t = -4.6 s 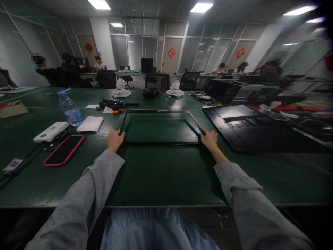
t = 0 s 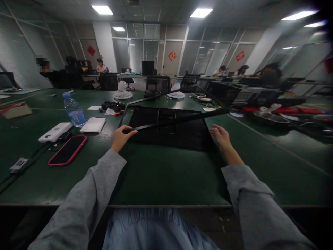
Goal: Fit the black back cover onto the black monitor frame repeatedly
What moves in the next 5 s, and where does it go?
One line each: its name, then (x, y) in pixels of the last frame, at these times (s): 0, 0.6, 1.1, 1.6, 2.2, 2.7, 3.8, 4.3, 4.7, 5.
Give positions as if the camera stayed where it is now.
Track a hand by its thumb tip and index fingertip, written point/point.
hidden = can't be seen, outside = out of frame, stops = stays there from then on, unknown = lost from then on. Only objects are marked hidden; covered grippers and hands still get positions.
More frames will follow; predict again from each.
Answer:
black monitor frame: (174, 108) (170, 125) (170, 125) (169, 126) (168, 126) (162, 128) stops
black monitor back cover: (168, 128) (168, 127) (168, 127) (168, 127) (168, 127) (162, 128) stops
left hand: (136, 131)/(132, 130) (141, 139)/(138, 136) (142, 141)/(141, 137) (140, 135)/(138, 133) (128, 133)/(128, 128) (122, 131)/(120, 131) (123, 130)/(119, 132) (123, 127)/(118, 121) (141, 132)/(138, 123) (140, 133)/(138, 127)
right hand: (213, 126)/(211, 125) (208, 131)/(211, 123) (211, 133)/(213, 124) (210, 134)/(211, 126) (209, 135)/(209, 129) (202, 134)/(202, 128) (202, 134)/(203, 128) (202, 131)/(205, 125) (182, 133)/(184, 124) (176, 135)/(178, 126)

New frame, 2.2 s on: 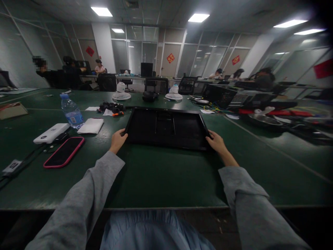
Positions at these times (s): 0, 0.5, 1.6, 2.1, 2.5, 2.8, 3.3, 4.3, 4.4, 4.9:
black monitor frame: (166, 128) (160, 129) stops
black monitor back cover: (166, 128) (160, 130) stops
left hand: (126, 134)/(126, 129) (120, 132)/(119, 132) (121, 132)/(118, 133) (121, 128)/(116, 123) (140, 133)/(136, 125) (139, 134)/(137, 128) (137, 134)/(136, 129) (116, 129)/(117, 129) (117, 129)/(118, 129) (120, 130)/(120, 129)
right hand: (206, 137)/(206, 131) (199, 136)/(199, 129) (199, 135)/(201, 129) (200, 133)/(203, 127) (180, 134)/(182, 125) (174, 137)/(176, 127) (175, 137)/(176, 128) (196, 132)/(197, 128) (195, 133)/(196, 129) (196, 134)/(196, 129)

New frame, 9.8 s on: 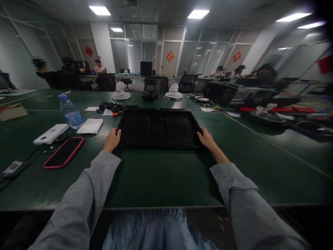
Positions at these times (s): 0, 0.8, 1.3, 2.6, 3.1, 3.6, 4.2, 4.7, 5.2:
black monitor frame: (159, 128) (159, 129) (158, 129) hidden hidden hidden (174, 110) (175, 111) (169, 115)
black monitor back cover: (159, 129) (159, 129) (158, 130) hidden (244, 129) stops
left hand: (120, 131)/(118, 130) (115, 128)/(113, 126) (111, 128)/(106, 125) (113, 129)/(109, 127) (113, 129)/(110, 127) (115, 129)/(114, 127) (127, 128)/(120, 120) unknown

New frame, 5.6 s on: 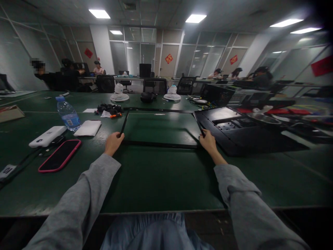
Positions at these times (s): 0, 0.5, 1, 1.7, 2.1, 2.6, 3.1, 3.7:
left hand: (123, 134)/(122, 135) (122, 136)/(121, 138) (122, 136)/(121, 137) (122, 136)/(122, 134) (123, 135)/(123, 133) (127, 136)/(127, 133) (129, 137)/(129, 132) (130, 137)/(131, 134)

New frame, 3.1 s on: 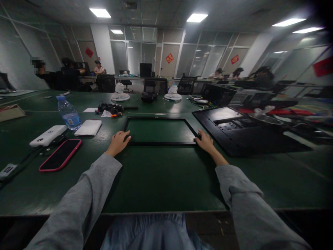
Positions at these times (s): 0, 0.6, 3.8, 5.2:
black monitor frame: (160, 131) (160, 131) (167, 112) (163, 128)
black monitor back cover: (242, 131) (242, 131) (164, 129) (162, 129)
right hand: (196, 137)/(198, 130) (196, 137)/(197, 129) (206, 128)/(203, 126) (203, 138)/(203, 133)

